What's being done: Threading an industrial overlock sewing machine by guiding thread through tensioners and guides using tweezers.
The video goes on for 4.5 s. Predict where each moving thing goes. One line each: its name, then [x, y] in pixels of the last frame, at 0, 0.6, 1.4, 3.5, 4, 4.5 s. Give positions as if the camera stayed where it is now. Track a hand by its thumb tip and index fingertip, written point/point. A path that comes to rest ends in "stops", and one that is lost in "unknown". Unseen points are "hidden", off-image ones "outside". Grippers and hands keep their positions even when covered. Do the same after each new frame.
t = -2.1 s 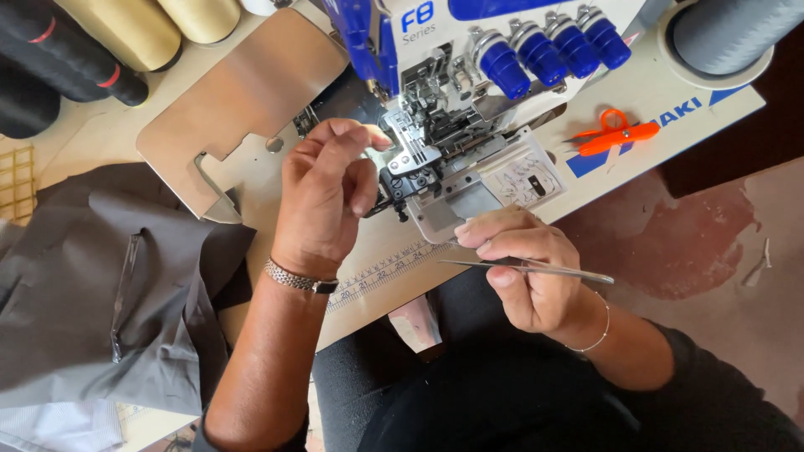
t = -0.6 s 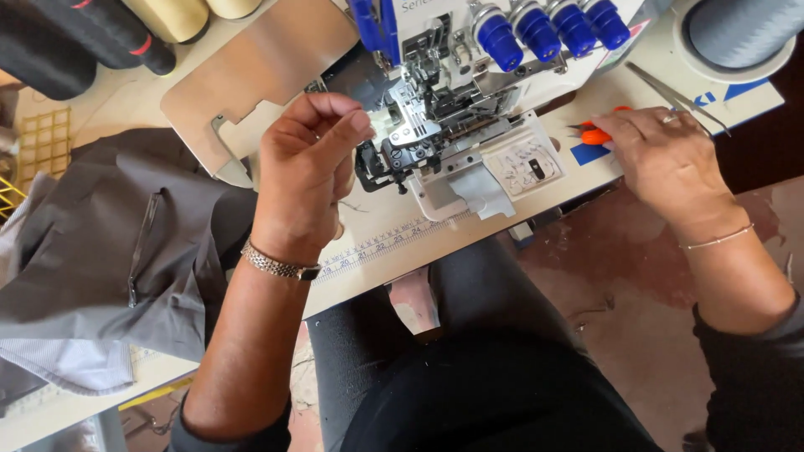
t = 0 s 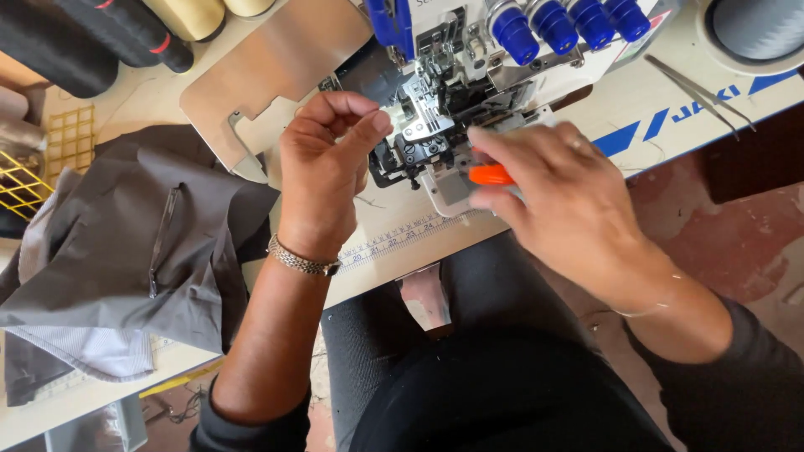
orange thread snips: [496, 173] [485, 160] [649, 141] [610, 122] [623, 126] [621, 127]
left hand: [384, 114]/[375, 115] [385, 131]/[374, 102] [175, 246]/[204, 224] unknown
right hand: [486, 182]/[484, 135] [472, 160]/[483, 137] [636, 154]/[653, 119] [604, 146]/[612, 110] [622, 138]/[627, 105] [611, 144]/[617, 114]

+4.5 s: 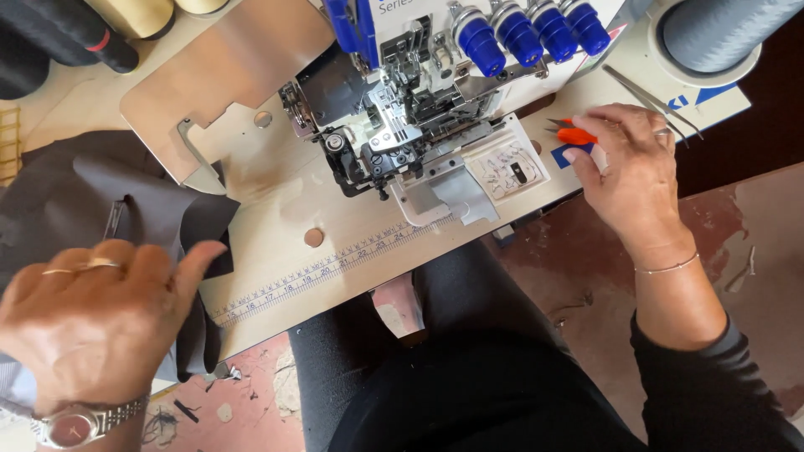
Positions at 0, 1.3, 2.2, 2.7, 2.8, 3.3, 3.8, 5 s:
orange thread snips: [579, 134] [629, 138] [576, 134] [611, 126] [593, 136] [392, 210] [335, 150] [582, 131]
thin grey sewing thread: hidden hidden [282, 198] hidden hidden hidden [293, 183] [394, 345]
left hand: [209, 235]/[139, 306] [61, 203]/[44, 286] [213, 213]/[215, 205] [232, 162]/[253, 149] [202, 159]/[236, 188] [240, 175]/[258, 178] [280, 189]/[272, 196] [386, 334]/[396, 336]
right hand: [570, 150]/[575, 122] [507, 135]/[516, 105] [590, 154]/[586, 121] [636, 131]/[622, 99] [618, 134]/[604, 104] [403, 222]/[371, 189] [314, 168]/[317, 188] [585, 139]/[586, 121]

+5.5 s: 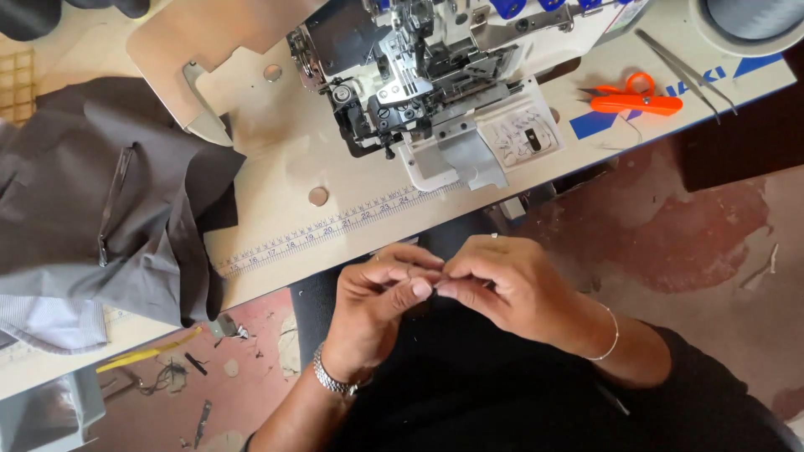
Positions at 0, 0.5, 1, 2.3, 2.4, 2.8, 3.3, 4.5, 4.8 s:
metal tweezers: [685, 72] [685, 72] [685, 72] [685, 72] [685, 72] [685, 72] [685, 72] [670, 151] [665, 176]
left hand: [428, 277]/[426, 279] [468, 283]/[472, 285] [517, 293]/[494, 271] [308, 129]/[306, 139] [312, 129]/[307, 144] [328, 120]/[321, 135] [349, 184]/[338, 200] [391, 193]/[382, 197] [396, 188]/[388, 192]
right hand: [438, 280]/[447, 280] [484, 279]/[483, 278] [601, 178]/[595, 186] [425, 430]/[407, 379] [350, 415]/[314, 333] [341, 387]/[308, 336] [618, 165]/[605, 159] unknown

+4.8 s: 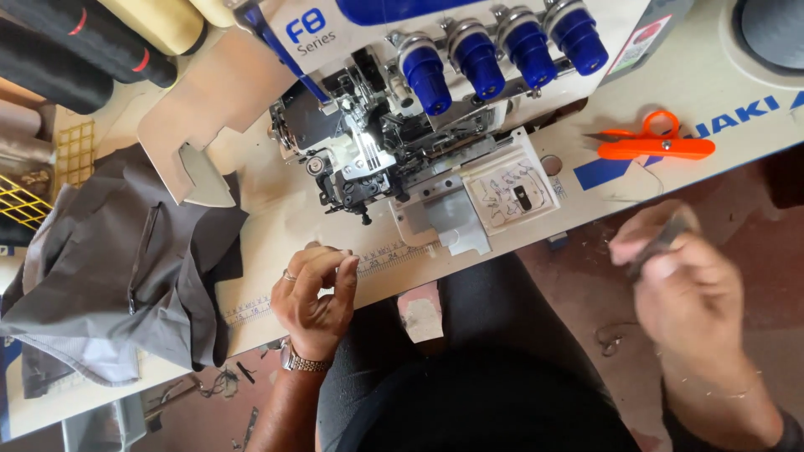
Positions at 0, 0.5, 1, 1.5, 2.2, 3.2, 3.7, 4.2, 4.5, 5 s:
metal tweezers: [656, 246] [564, 291] [430, 271] [475, 206] [446, 147] [460, 151] [437, 147] [445, 143] [438, 144] [433, 142]
left hand: [352, 257]/[345, 261] [332, 253]/[328, 260] [329, 269]/[323, 273] [325, 270]/[318, 272] [388, 228]/[342, 171] [338, 150]/[329, 167] [333, 149]/[323, 168] stops
right hand: [655, 262]/[626, 251] [584, 303]/[579, 290] [466, 352]/[461, 276] [481, 212]/[484, 196] [455, 157]/[459, 144] [467, 159]/[471, 145] [448, 151]/[450, 147] [455, 149]/[458, 142] [455, 150]/[453, 151] [445, 152]/[452, 149]

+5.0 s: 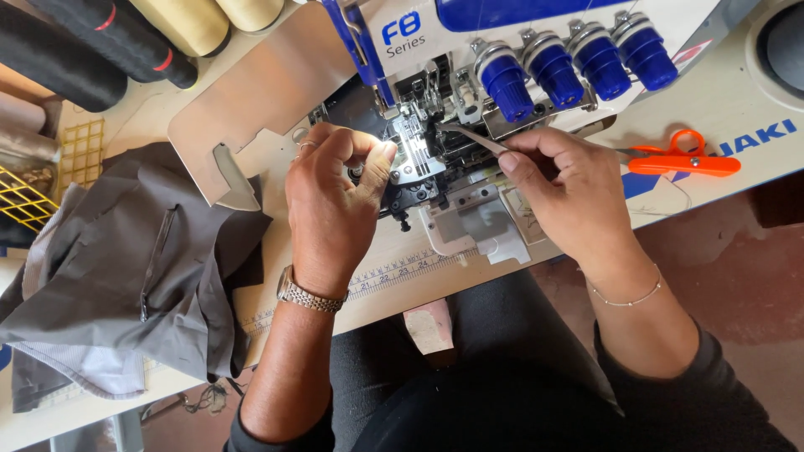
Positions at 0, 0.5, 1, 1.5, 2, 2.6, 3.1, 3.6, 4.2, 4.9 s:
metal tweezers: [490, 144] [493, 143] [486, 148] [499, 151] [485, 147] [491, 148] [507, 156] [518, 156] [607, 174] [694, 119]
left hand: [388, 149]/[376, 168] [386, 149]/[378, 165] [384, 142]/[380, 160] [380, 140]/[379, 157] [382, 139]/[381, 157] [383, 140]/[379, 158] [377, 141]/[373, 143] [436, 143]/[456, 147] [435, 161]/[476, 151] [642, 396]/[733, 434]
right hand: [500, 155]/[503, 153] [507, 155]/[508, 156] [501, 151]/[495, 156] [517, 159]/[510, 164] [502, 152]/[502, 152] [505, 154]/[500, 156] [525, 151]/[518, 156] [535, 158]/[531, 160] [627, 179]/[620, 169] [741, 143]/[713, 128]

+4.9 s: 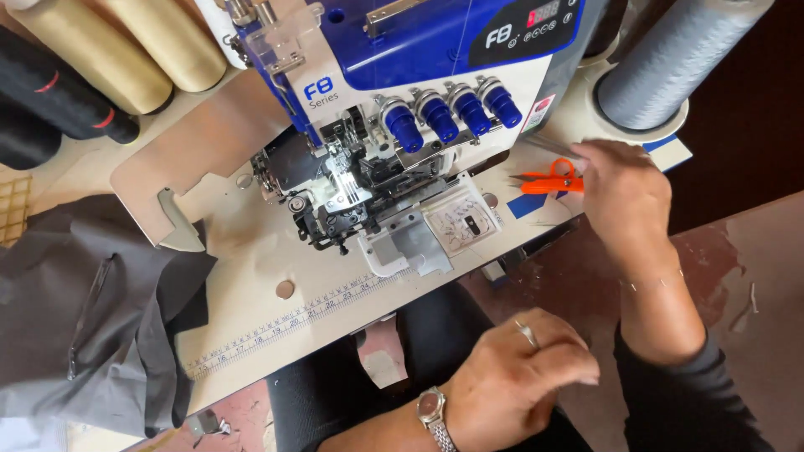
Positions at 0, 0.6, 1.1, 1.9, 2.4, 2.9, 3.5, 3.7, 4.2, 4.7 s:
orange thread snips: [550, 183] [550, 183] [550, 183] [550, 183] [550, 183] [550, 183] [550, 183] [550, 183] [550, 183] [535, 178]
thin grey sewing thread: hidden hidden hidden hidden hidden hidden [461, 287] [487, 286] [480, 287] [473, 287]
left hand: [536, 359]/[593, 371] [442, 274]/[459, 248] [551, 395]/[546, 408] [509, 331]/[517, 334] [440, 267]/[451, 244] [486, 329]/[503, 314] [443, 278]/[461, 266] [493, 336]/[513, 325] [432, 297]/[484, 278] [440, 300]/[464, 295]
right hand: [589, 164]/[570, 155] [568, 314]/[575, 362] [499, 286]/[458, 284] [496, 269]/[465, 262] [591, 367]/[598, 406] [491, 289]/[469, 274] [526, 336]/[535, 361] [499, 286]/[471, 278] [471, 335]/[462, 347] [560, 196]/[535, 171]

